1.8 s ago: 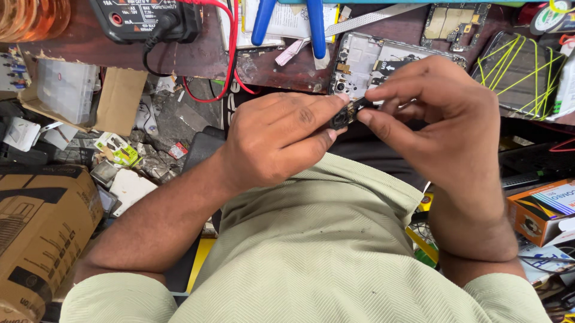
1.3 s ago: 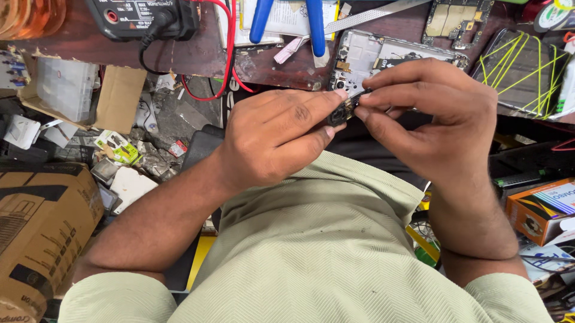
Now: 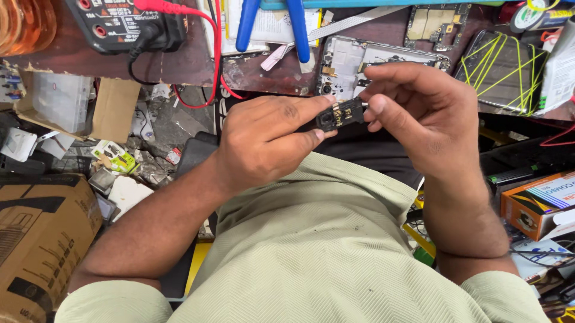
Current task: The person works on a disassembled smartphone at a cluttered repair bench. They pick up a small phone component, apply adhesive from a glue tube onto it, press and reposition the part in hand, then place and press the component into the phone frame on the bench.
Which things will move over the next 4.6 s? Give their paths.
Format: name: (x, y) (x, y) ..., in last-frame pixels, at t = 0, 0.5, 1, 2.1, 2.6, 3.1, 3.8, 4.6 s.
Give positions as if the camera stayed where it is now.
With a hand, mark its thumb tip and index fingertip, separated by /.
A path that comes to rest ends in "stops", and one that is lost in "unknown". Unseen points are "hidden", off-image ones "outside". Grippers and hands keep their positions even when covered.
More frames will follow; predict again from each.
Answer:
small black phone speaker module: (341, 115) (341, 111) (342, 110) (319, 89) (333, 102) (356, 140) (381, 150) (429, 85)
left hand: (325, 134)/(310, 133) (325, 131)/(307, 130) (325, 127)/(310, 126) (310, 109)/(292, 111) (315, 122)/(304, 124) (337, 155)/(325, 149) (349, 161)/(342, 152) (346, 151)/(335, 146)
right hand: (375, 99)/(373, 70) (333, 136)/(338, 110) (342, 136)/(358, 110) (431, 288)/(434, 298) (352, 186)/(337, 178) (366, 179)/(374, 163) (377, 153)/(398, 113) (410, 106)/(447, 48)

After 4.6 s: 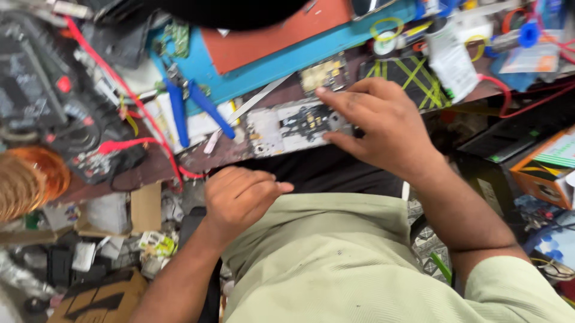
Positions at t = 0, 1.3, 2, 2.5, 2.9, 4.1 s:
roll of cream masking tape: hidden hidden (447, 99) (391, 86) (386, 94) hidden
piece of masking tape: hidden hidden hidden (380, 148) (354, 156) hidden
left hand: (289, 188)/(274, 189) (314, 207)/(301, 204) (389, 158)/(404, 152) (376, 167)/(368, 167) (372, 153)/(343, 166) (239, 196)/(214, 121)

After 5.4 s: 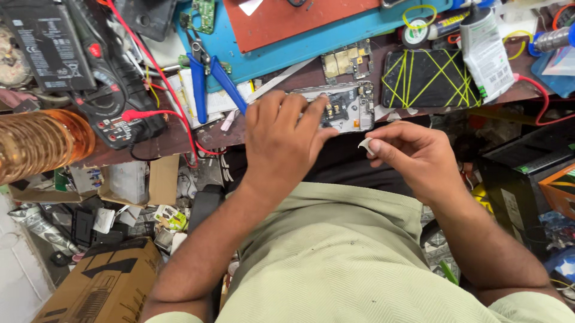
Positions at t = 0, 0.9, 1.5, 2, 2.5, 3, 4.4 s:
small black phone speaker module: (332, 110) (338, 132) (334, 146) (338, 150) (343, 154) (347, 154) (343, 164)
piece of masking tape: (366, 145) (357, 128) (343, 144) (345, 148) (349, 151) (350, 150) hidden
left hand: (332, 135)/(322, 101) (334, 151)/(326, 129) (333, 162)/(327, 137) (333, 163)/(327, 144) (344, 174)/(331, 144) (337, 163)/(331, 145) (340, 168)/(332, 156)
right hand: (376, 146)/(370, 137) (365, 131)/(363, 114) (352, 141)/(353, 128) (347, 146)/(353, 127) (359, 151)/(362, 117) (378, 144)/(367, 111) (360, 162)/(354, 158)

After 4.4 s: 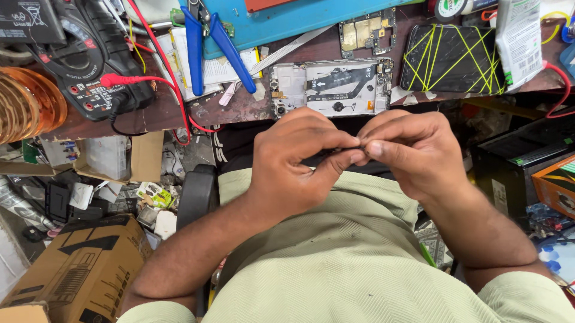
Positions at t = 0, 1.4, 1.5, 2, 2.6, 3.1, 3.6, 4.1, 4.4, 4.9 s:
small black phone speaker module: (359, 151) (307, 125) (291, 118) (333, 153) (324, 145) (305, 149) (283, 111) stops
piece of masking tape: hidden (314, 122) (298, 112) hidden hidden hidden hidden hidden hidden hidden
left hand: (361, 156)/(354, 142) (304, 126)/(302, 112) (297, 119)/(294, 105) (322, 163)/(322, 165) (309, 156)/(313, 138) (295, 155)/(297, 144) (275, 146)/(271, 140) (264, 133)/(258, 128) (263, 127)/(255, 121) (271, 120)/(262, 98)
right hand: (376, 149)/(370, 145) outside/(357, 0) outside (356, 145)/(345, 127) (347, 143)/(341, 123) (313, 164)/(305, 138) (297, 128)/(287, 97) (296, 126)/(284, 92) (296, 125)/(284, 94) (304, 128)/(290, 90)

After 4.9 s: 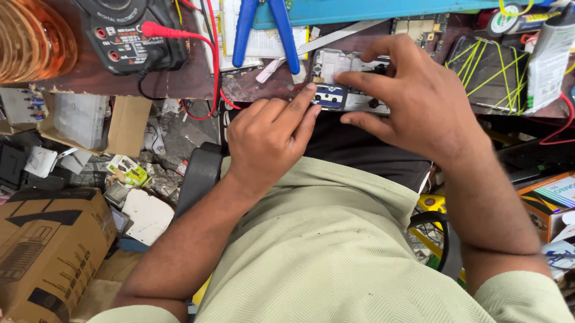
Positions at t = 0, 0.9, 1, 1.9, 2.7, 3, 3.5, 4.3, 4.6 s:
small black phone speaker module: (329, 96) (330, 97) (330, 96) (332, 94) (332, 92) (331, 92) (330, 91) (329, 94) (346, 89)
right hand: (347, 121)/(344, 79) (355, 100)/(353, 80) (356, 97)/(355, 78) (348, 108)/(363, 87) (344, 104)/(344, 76) (344, 104)/(345, 79) (339, 102)/(341, 75) (340, 105)/(340, 82) (356, 102)/(363, 76)

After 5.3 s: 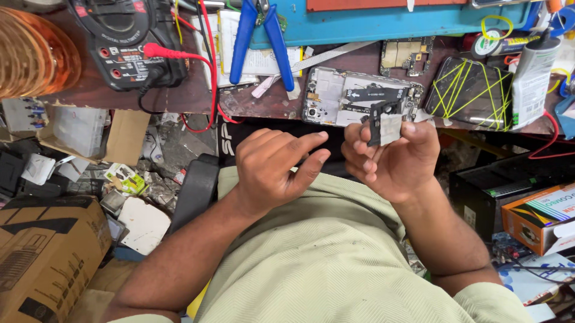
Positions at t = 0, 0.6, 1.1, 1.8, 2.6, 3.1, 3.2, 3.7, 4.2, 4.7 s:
small black phone speaker module: (385, 123) (328, 142) (321, 147) (300, 151) (311, 154) (317, 162) (315, 163) (308, 161) (309, 153) (342, 123)
piece of masking tape: (390, 128) (333, 148) (326, 151) (304, 156) (316, 161) (320, 167) (318, 167) (310, 165) (313, 157) (346, 128)
left hand: (327, 151)/(319, 138) (321, 159)/(317, 140) (315, 159)/(309, 154) (297, 154)/(291, 151) (308, 164)/(297, 169) (315, 172)/(305, 171) (313, 171)/(305, 171) (304, 169)/(294, 168) (299, 159)/(292, 162) (323, 176)/(316, 156)
right hand: (412, 127)/(371, 142) (355, 145)/(326, 154) (344, 146)/(324, 161) (334, 155)/(321, 156) (336, 161)/(329, 150) (331, 164)/(332, 157) (328, 164)/(330, 158) (323, 167)/(324, 157) (336, 163)/(343, 127) (359, 140)/(360, 121)

